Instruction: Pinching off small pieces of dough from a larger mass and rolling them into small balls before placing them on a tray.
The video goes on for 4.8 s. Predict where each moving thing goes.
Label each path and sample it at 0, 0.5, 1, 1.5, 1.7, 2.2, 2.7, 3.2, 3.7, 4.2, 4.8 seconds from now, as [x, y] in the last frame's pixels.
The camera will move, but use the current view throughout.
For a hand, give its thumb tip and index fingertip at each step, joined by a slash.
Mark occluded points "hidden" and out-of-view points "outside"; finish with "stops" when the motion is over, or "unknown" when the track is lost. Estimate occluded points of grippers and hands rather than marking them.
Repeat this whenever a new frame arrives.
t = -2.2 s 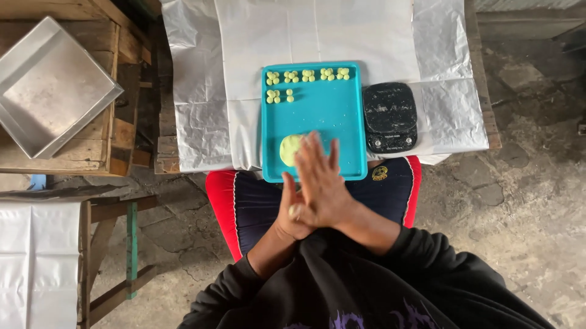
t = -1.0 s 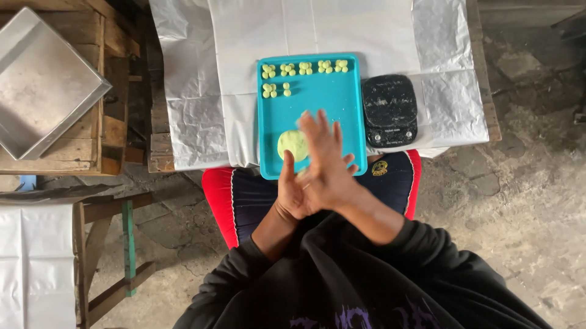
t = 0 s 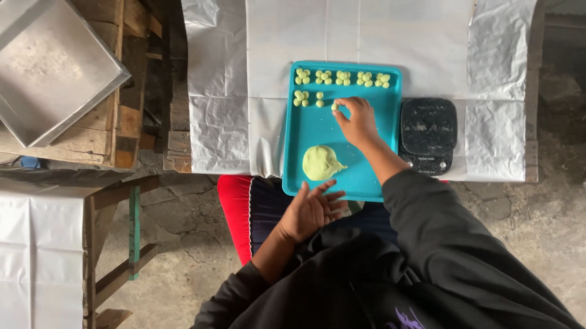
small green dough ball: [334, 107] [327, 98] stops
right hand: [334, 111]/[335, 102] [327, 103]/[327, 92] [328, 106]/[328, 91] [327, 105]/[329, 95] [327, 104]/[330, 93] [327, 104]/[329, 93] [328, 105]/[331, 95] [328, 101]/[330, 96] [329, 103]/[331, 95] [329, 100]/[332, 94] [330, 96]/[331, 95]

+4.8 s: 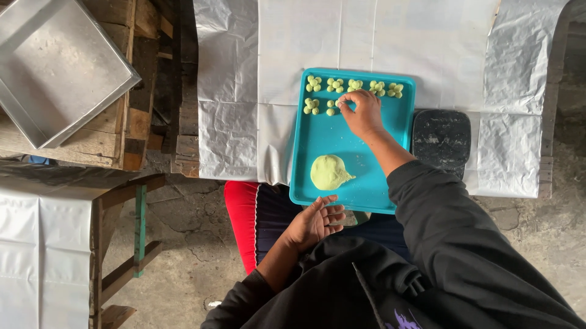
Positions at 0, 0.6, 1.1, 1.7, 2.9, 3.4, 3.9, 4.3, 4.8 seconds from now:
left hand: [319, 197]/[336, 197] [319, 198]/[336, 197] [320, 197]/[336, 196] [320, 197]/[336, 197] [322, 196]/[334, 196] [321, 199]/[330, 196] [335, 195]/[336, 184] [344, 186]/[344, 162] [340, 181]/[341, 164]
right hand: [340, 103]/[342, 102] [342, 106]/[341, 102] [343, 104]/[342, 99] [340, 105]/[338, 99] [357, 133]/[356, 146] [337, 126]/[347, 91] [351, 184]/[351, 169] [346, 174]/[348, 172] [345, 173]/[346, 168]

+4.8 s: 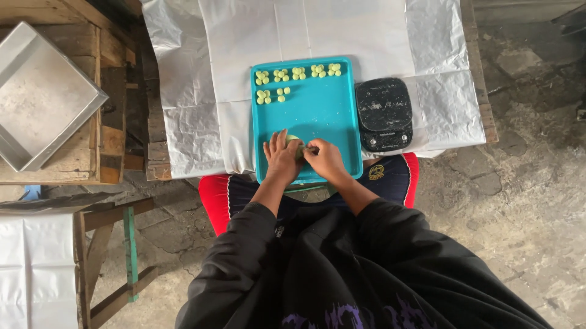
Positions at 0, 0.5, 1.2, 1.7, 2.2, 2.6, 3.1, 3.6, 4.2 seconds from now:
small green dough ball: hidden hidden [323, 144] [387, 115] [308, 169] hidden hidden hidden hidden
left hand: [304, 160]/[301, 144] [308, 159]/[302, 142] [308, 159]/[301, 144] [300, 154]/[286, 121] [318, 167]/[322, 164] [292, 165]/[301, 162] [311, 179]/[319, 175] [309, 186]/[312, 187] [288, 152]/[302, 154]
right hand: [305, 150]/[306, 147] [329, 147]/[332, 134] [323, 145]/[320, 141] [385, 120]/[387, 104] [311, 180]/[312, 151] [318, 184]/[324, 148] [314, 183]/[324, 144] [320, 178]/[326, 135] [311, 151]/[309, 145]

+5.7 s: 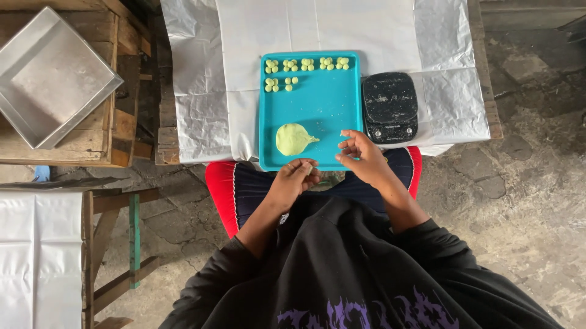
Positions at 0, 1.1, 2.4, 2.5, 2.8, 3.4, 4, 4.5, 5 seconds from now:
left hand: [308, 164]/[318, 163] [267, 155]/[282, 165] [279, 171]/[313, 133] [270, 162]/[300, 133] [273, 168]/[305, 138] [283, 158]/[304, 119] [289, 163]/[322, 143] [279, 145]/[324, 138] [296, 153]/[334, 150]
right hand: [339, 159]/[344, 133] [339, 117]/[319, 115] [302, 191]/[313, 120] [294, 240]/[297, 153] [290, 215]/[302, 149] [318, 187]/[311, 127] [281, 219]/[285, 158] [285, 204]/[291, 150] [265, 214]/[269, 157]

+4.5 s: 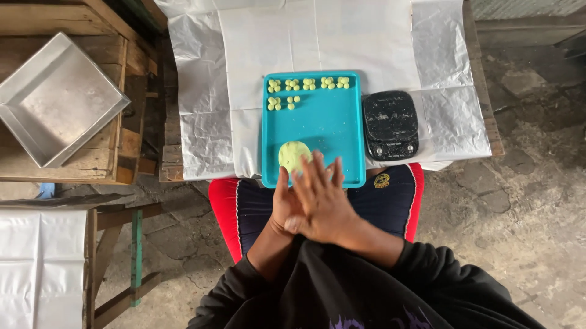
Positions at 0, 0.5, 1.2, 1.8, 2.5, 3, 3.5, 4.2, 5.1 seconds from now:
small green dough ball: hidden hidden hidden hidden [297, 169] [301, 106] [297, 106] stops
left hand: [281, 164]/[325, 156] [297, 171]/[335, 168] [269, 176]/[307, 148] [273, 190]/[283, 152] [266, 141]/[312, 134] [261, 171]/[262, 170] [261, 172]/[263, 171] [260, 171]/[262, 170] [268, 178]/[262, 177]
right hand: [286, 223]/[292, 170] [266, 233]/[270, 176] [277, 202]/[288, 149] [278, 216]/[286, 156] [298, 176]/[297, 167] [305, 113]/[304, 104] [301, 114]/[302, 108] [300, 116]/[303, 108] [317, 139]/[319, 135]

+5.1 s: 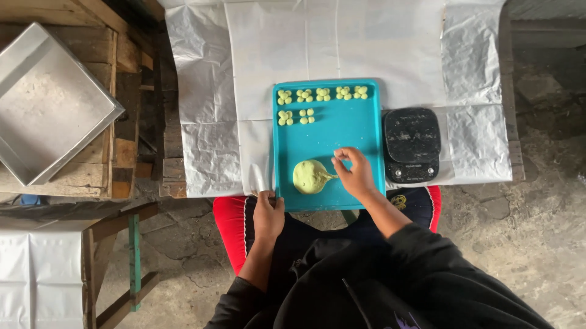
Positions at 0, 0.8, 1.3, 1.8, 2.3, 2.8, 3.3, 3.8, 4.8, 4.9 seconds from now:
left hand: [279, 198]/[273, 195] [307, 197]/[305, 187] [324, 185]/[322, 160] [326, 183]/[322, 161] [327, 181]/[323, 164] [325, 182]/[323, 161] [326, 184]/[323, 161] stops
right hand: [334, 160]/[336, 156] [336, 178]/[337, 172] [321, 176]/[323, 170] [339, 184]/[340, 166] [343, 190]/[346, 161] [324, 175]/[330, 174] [331, 178]/[336, 170] [339, 186]/[340, 170] [333, 188]/[331, 167] [326, 184]/[332, 170]

